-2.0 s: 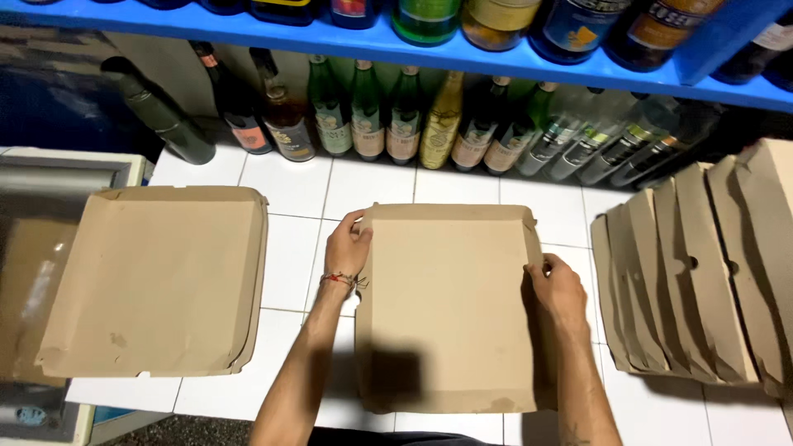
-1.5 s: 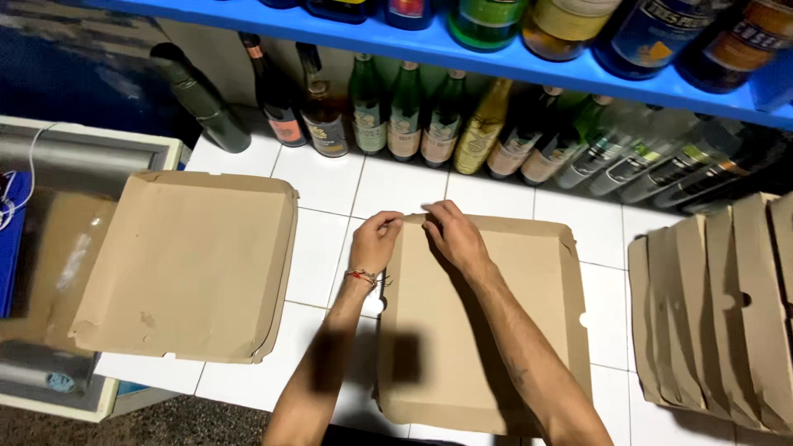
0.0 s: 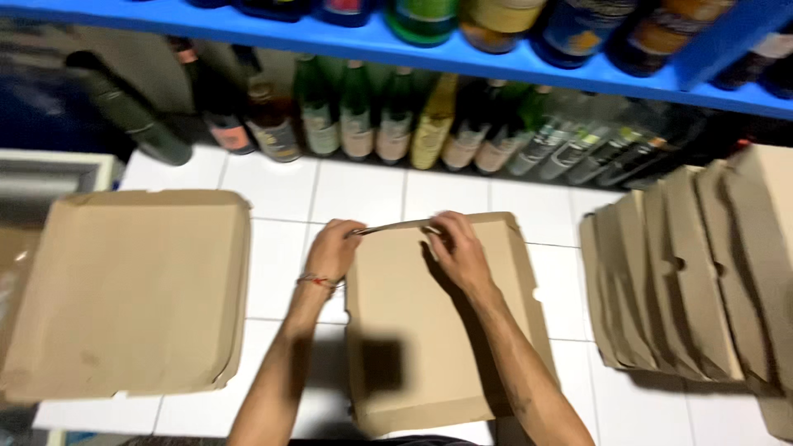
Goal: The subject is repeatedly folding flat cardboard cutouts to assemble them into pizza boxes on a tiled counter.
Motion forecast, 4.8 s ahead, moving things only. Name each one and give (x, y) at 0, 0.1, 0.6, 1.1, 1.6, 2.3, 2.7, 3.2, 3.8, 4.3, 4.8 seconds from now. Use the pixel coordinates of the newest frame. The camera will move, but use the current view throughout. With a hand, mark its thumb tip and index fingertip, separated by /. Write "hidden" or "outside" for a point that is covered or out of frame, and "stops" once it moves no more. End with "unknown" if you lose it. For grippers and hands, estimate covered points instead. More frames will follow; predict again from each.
brown cardboard pizza box lid with side notches: (440, 322) (438, 321) (438, 318) (434, 326) (428, 340) (427, 342) (426, 349) (427, 343) stops
left hand: (357, 238)/(366, 227) (354, 239)/(363, 228) (425, 240)/(427, 216) (485, 213)/(500, 212) (483, 217)/(493, 227) (486, 223)/(511, 221) (499, 230)/(515, 228) (494, 233)/(506, 236) (486, 228)/(504, 231) (466, 235)/(478, 216) (326, 311)/(314, 290)
right hand: (431, 237)/(432, 219) (485, 242)/(492, 233) (505, 234)/(510, 222) (498, 243)/(503, 230) (495, 244)/(501, 233) (499, 243)/(499, 234) (505, 242)/(500, 236) (499, 249)/(500, 242) (504, 244)/(507, 234) (502, 251)/(509, 238) (530, 337)/(533, 335)

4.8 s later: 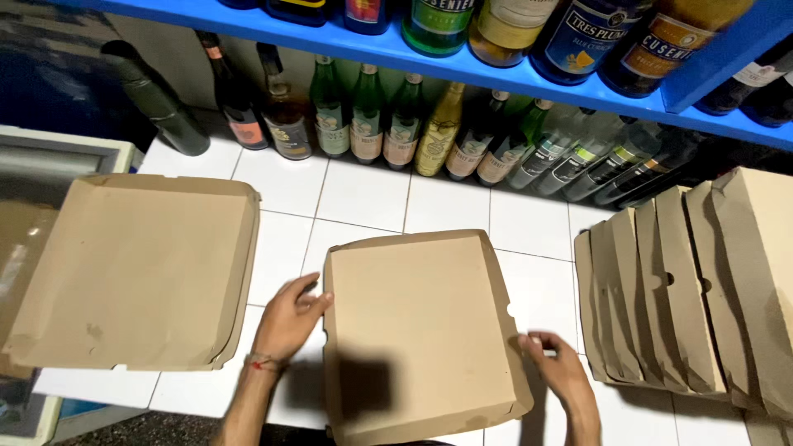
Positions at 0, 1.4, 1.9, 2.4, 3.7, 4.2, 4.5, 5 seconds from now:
brown cardboard pizza box lid with side notches: (424, 334) (415, 323) (456, 358) (452, 321) (437, 338) (437, 341) stops
left hand: (328, 295)/(317, 276) (393, 429)/(352, 374) (358, 428)/(364, 413) (331, 402)/(332, 392) (355, 244)/(363, 236) (365, 251)/(371, 239) (357, 260)/(366, 241) (361, 261)/(368, 240)
right hand: (522, 338)/(526, 338) (498, 358)/(505, 327) (527, 323)/(517, 289) (489, 241)/(483, 242) (390, 249)/(385, 242) (385, 245)/(380, 240) (389, 244)/(384, 235) (512, 283)/(530, 271)

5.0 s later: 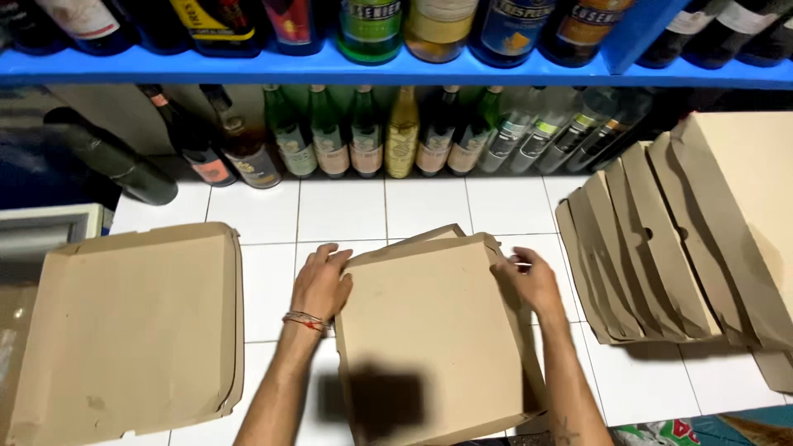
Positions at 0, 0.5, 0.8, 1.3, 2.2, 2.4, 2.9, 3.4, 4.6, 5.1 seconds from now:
brown cardboard pizza box lid with side notches: (436, 344) (426, 336) (423, 338) (422, 344) (428, 342) (427, 343) (425, 346) (431, 264) (425, 337) (413, 334)
left hand: (346, 278)/(350, 255) (455, 233)/(466, 216) (458, 225)/(470, 224) (453, 226)/(463, 234) (402, 243)/(402, 226) (330, 300)/(322, 285) (334, 385)/(338, 373) (300, 349)/(280, 343) (349, 364)/(323, 346) (338, 356)/(319, 340)
right hand: (499, 267)/(514, 251) (485, 251)/(483, 232) (476, 254)/(470, 240) (478, 256)/(474, 248) (494, 278)/(490, 258) (492, 304)/(490, 291) (500, 315)/(495, 315) (538, 270)/(535, 248) (462, 289)/(476, 275) (454, 284)/(478, 277)

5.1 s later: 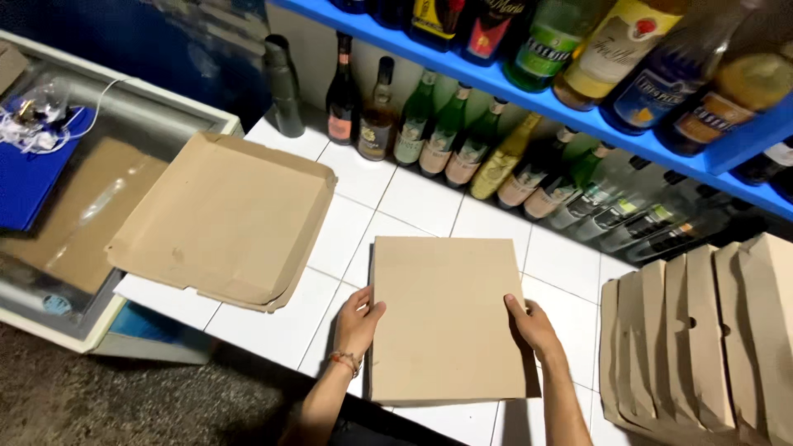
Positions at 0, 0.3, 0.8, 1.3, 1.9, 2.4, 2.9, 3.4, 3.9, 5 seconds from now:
brown cardboard pizza box lid with side notches: (449, 320) (444, 318) (427, 328) (428, 323) (427, 324) (428, 327) (423, 346) (417, 328) (524, 319) (776, 378)
brown cardboard pizza box base: (446, 327) (444, 322) (436, 330) (440, 324) (436, 323) (439, 325) (433, 322) (440, 312) (581, 328) outside
left hand: (385, 303)/(370, 287) (379, 348)/(377, 349) (364, 371)/(358, 376) (361, 369)/(352, 366) (353, 369)/(344, 358) (399, 260)/(389, 242) (393, 253)/(381, 254) (395, 248)/(380, 240) (500, 240)/(484, 236) outside/(777, 297)
right hand: (501, 294)/(518, 304) (521, 325)/(525, 339) (520, 377)/(512, 380) (515, 391)/(513, 394) (508, 400)/(505, 409) (503, 276)/(514, 268) (507, 258)/(507, 282) (523, 323)/(526, 317) outside outside

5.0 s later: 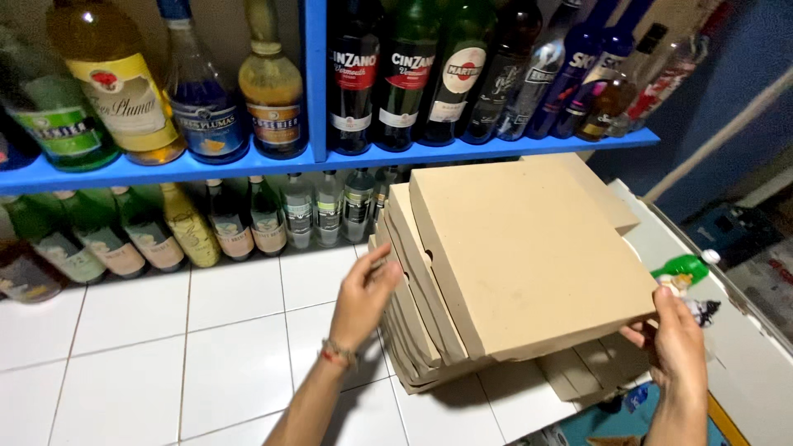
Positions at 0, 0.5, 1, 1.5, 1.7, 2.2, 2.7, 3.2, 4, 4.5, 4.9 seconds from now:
brown cardboard pizza box lid with side notches: (527, 254) (507, 251) (509, 238) (509, 238) (509, 238) (509, 238) (509, 238) (509, 238) (509, 238) hidden hidden
brown cardboard pizza box base with stain and small hole: outside outside outside outside outside outside outside outside (200, 424) (220, 407) (235, 398)
left hand: (399, 266)/(390, 243) (486, 367)/(438, 287) (439, 395)/(406, 330) outside/(212, 432) outside outside outside outside outside (117, 365)/(117, 355) (135, 359)/(146, 351)
right hand: (662, 288)/(650, 292) (635, 276)/(631, 280) (648, 328)/(652, 311) outside outside outside outside outside (302, 400)/(317, 385) (162, 356)/(163, 334) (164, 342)/(162, 339)

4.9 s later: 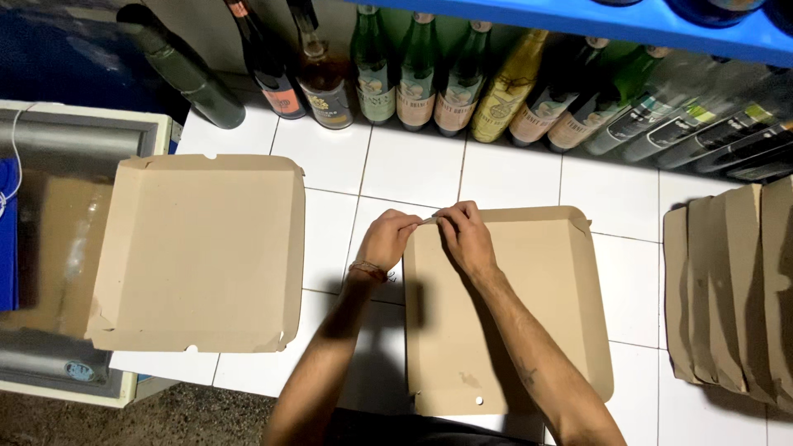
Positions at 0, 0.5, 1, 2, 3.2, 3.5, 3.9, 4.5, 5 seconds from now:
brown cardboard pizza box base with stain and small hole: (504, 310) (514, 309) (518, 309) (497, 314) stops
left hand: (414, 226)/(420, 221) (418, 224)/(426, 223) (418, 226)/(419, 217) (552, 206)/(564, 209) (550, 204)/(554, 209) (553, 212)/(555, 219) (558, 219)/(577, 217) (559, 246)/(549, 235) (554, 238)/(544, 241)
right hand: (441, 221)/(438, 215) (440, 223)/(437, 219) (449, 222)/(445, 208) (566, 230)/(566, 218) (564, 226)/(562, 219) (563, 228)/(561, 224) (565, 229)/(565, 222) (564, 232)/(574, 218) (563, 246)/(572, 224)

